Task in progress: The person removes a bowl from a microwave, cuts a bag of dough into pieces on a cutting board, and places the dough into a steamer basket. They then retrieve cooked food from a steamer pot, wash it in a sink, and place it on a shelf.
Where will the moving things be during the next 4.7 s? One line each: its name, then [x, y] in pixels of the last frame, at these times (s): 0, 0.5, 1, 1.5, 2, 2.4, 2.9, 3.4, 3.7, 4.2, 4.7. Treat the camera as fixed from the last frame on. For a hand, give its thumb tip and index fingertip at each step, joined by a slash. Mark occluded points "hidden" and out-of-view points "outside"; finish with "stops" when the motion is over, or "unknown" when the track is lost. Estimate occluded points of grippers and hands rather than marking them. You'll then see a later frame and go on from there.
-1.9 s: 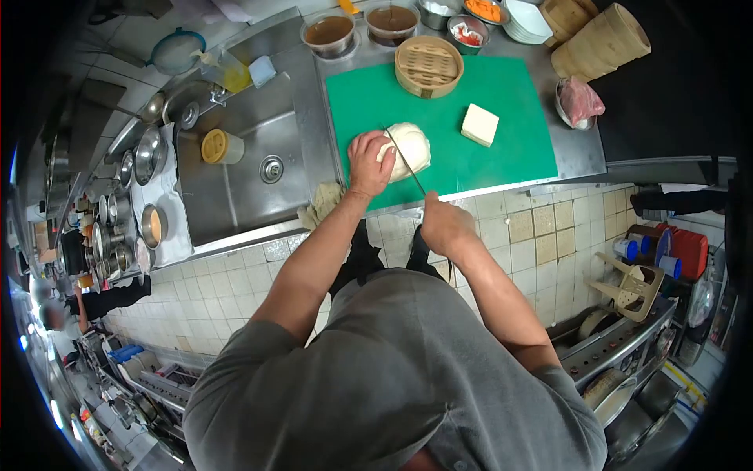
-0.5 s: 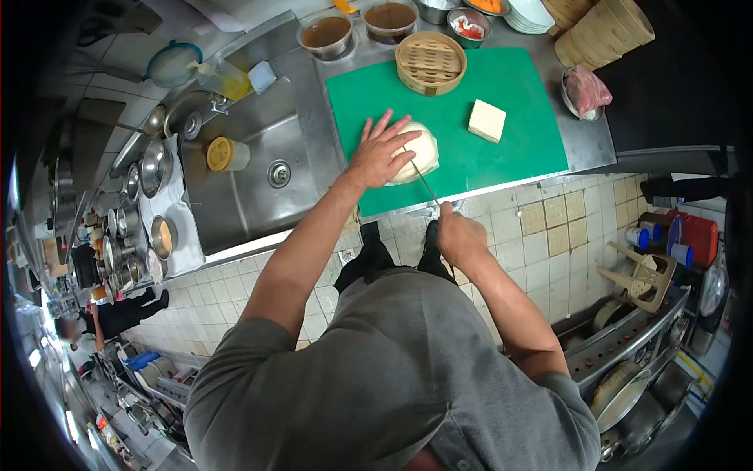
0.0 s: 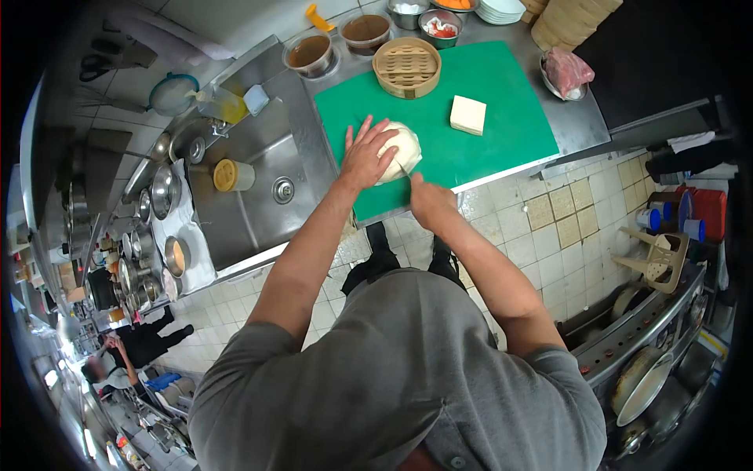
long kitchen knife with black handle: [406, 172] [506, 256] [512, 216] [412, 172] [418, 176] [409, 178] [404, 177] [403, 177] [380, 151] [405, 178] [393, 161]
round white dough on paper liner: [399, 152] [393, 154] [398, 152] [382, 158] [395, 154] stops
left hand: [395, 148]/[397, 131] [362, 170]/[401, 131] [404, 176]/[387, 116] [368, 150]/[346, 134] [358, 140]/[347, 125] [372, 142]/[367, 135] [372, 140]/[368, 135] [371, 141]/[368, 136] [372, 141]/[369, 135] [372, 141]/[369, 136] [388, 153]/[391, 146]
right hand: [421, 190]/[421, 184] [523, 286]/[527, 283] [516, 253]/[520, 255] [441, 208]/[447, 202] [439, 210]/[448, 205] [434, 215]/[443, 211] [429, 215]/[435, 209] [433, 215]/[436, 208] [404, 179]/[406, 170] [428, 210]/[431, 205] [411, 188]/[413, 183]

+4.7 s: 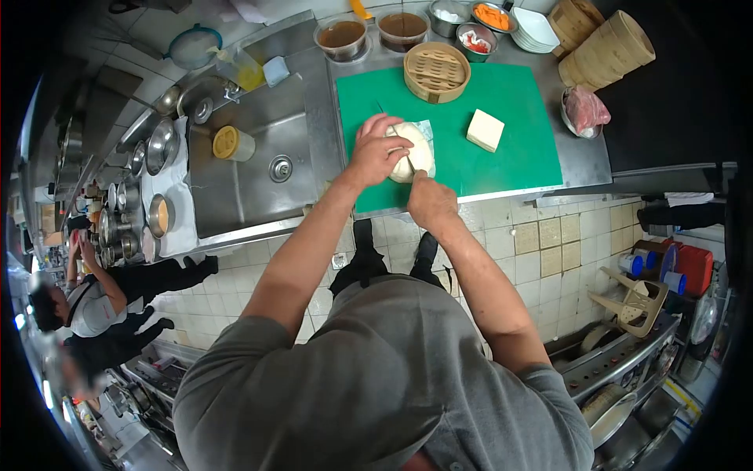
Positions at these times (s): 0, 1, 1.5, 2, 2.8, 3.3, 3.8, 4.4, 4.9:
long kitchen knife with black handle: [407, 159] [405, 153] [412, 170] [427, 193] [421, 188] [456, 248] [537, 133] [516, 121] [516, 121]
left hand: [405, 150]/[409, 144] [271, 178]/[263, 173] [425, 161]/[429, 149] [423, 157]/[427, 145] [424, 155]/[427, 145] [425, 159]/[430, 141] [380, 195]/[355, 145] [383, 187]/[367, 131] [402, 177]/[382, 123]
right hand: [420, 189]/[422, 185] [421, 190]/[424, 184] [424, 191]/[426, 184] [445, 234]/[447, 226] [432, 210]/[434, 207] [474, 283]/[478, 276] [534, 176]/[542, 156] [440, 99]/[437, 89] [403, 136]/[407, 124]

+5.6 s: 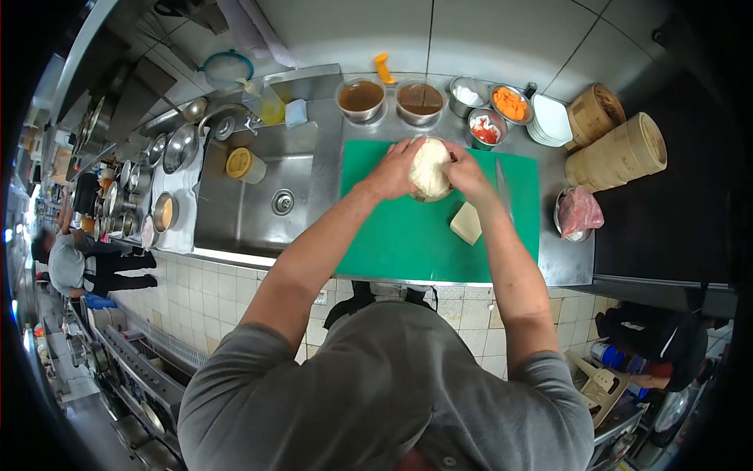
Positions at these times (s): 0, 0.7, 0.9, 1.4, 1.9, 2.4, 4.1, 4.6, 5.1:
round white dough on paper liner: [431, 167] [429, 170] [434, 165] [319, 272] [330, 411] outside outside stops
round bamboo steamer basket: [431, 179] [423, 176] [428, 172] [318, 281] [336, 408] outside outside outside hidden
left hand: [416, 186]/[424, 133] [376, 222]/[370, 183] [310, 237]/[302, 211] [297, 404]/[290, 399] outside unknown
right hand: [446, 164]/[440, 140] [448, 170]/[441, 165] [453, 169]/[449, 166] [336, 271]/[329, 270] [331, 407]/[331, 407] outside unknown

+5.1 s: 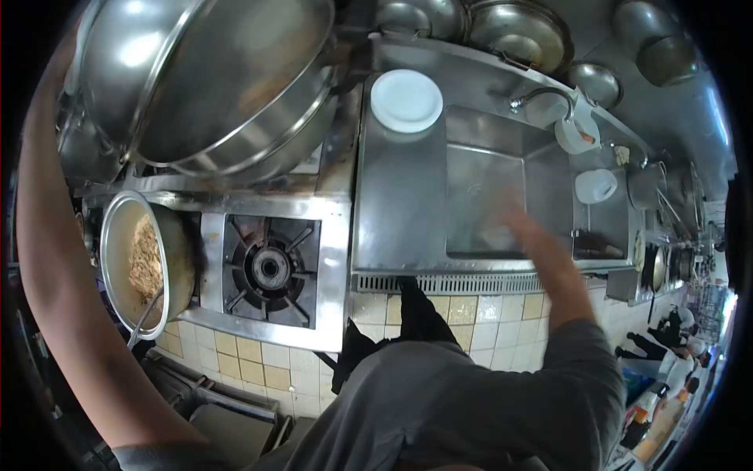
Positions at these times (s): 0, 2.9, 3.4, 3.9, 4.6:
domed steel steamer lid: [132, 68] [206, 86] [190, 48] stops
white cloth: [81, 47] [129, 43] outside stops
larger bunch of browned bananas: hidden [461, 230] [461, 230] [461, 230] [504, 210]
small bunch of browned bananas: [266, 88] [504, 162] [516, 156] hidden hidden
right hand: [486, 214]/[488, 199] [517, 137]/[512, 127] [529, 142]/[530, 141] [478, 237]/[479, 233] [506, 221]/[507, 221]

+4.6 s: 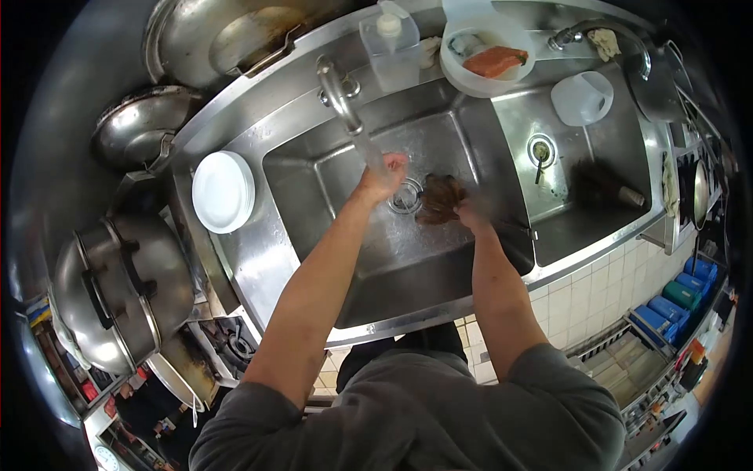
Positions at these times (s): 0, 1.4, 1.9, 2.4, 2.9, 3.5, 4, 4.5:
larger bunch of browned bananas: [439, 199] [487, 440] [363, 457] outside outside outside outside hidden
left hand: [406, 165]/[405, 159] [345, 86]/[339, 71] [504, 400]/[510, 398] [485, 397]/[487, 393] [492, 461]/[497, 459] [489, 418]/[486, 413] [529, 417]/[533, 412] [541, 433]/[541, 424]
right hand: [452, 207]/[457, 204] [482, 423]/[499, 415] [370, 454]/[369, 452] outside outside unknown

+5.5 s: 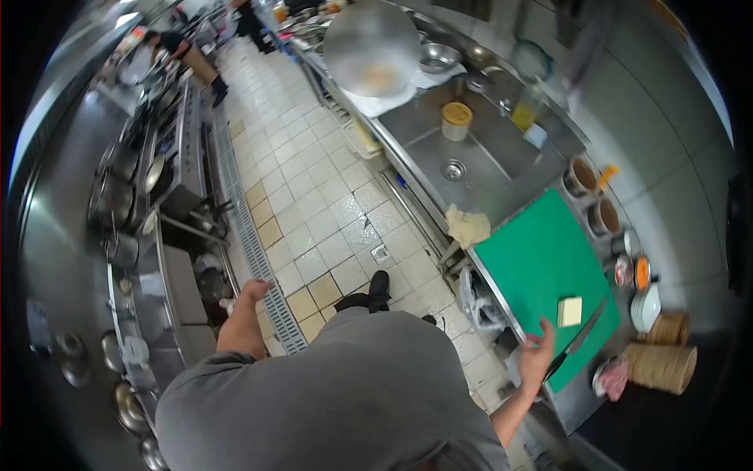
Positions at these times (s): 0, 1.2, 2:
left hand: [272, 281]/[266, 283] [281, 184]/[280, 189] [272, 140]/[272, 144]
right hand: [527, 334]/[540, 320] [423, 89]/[427, 85] outside

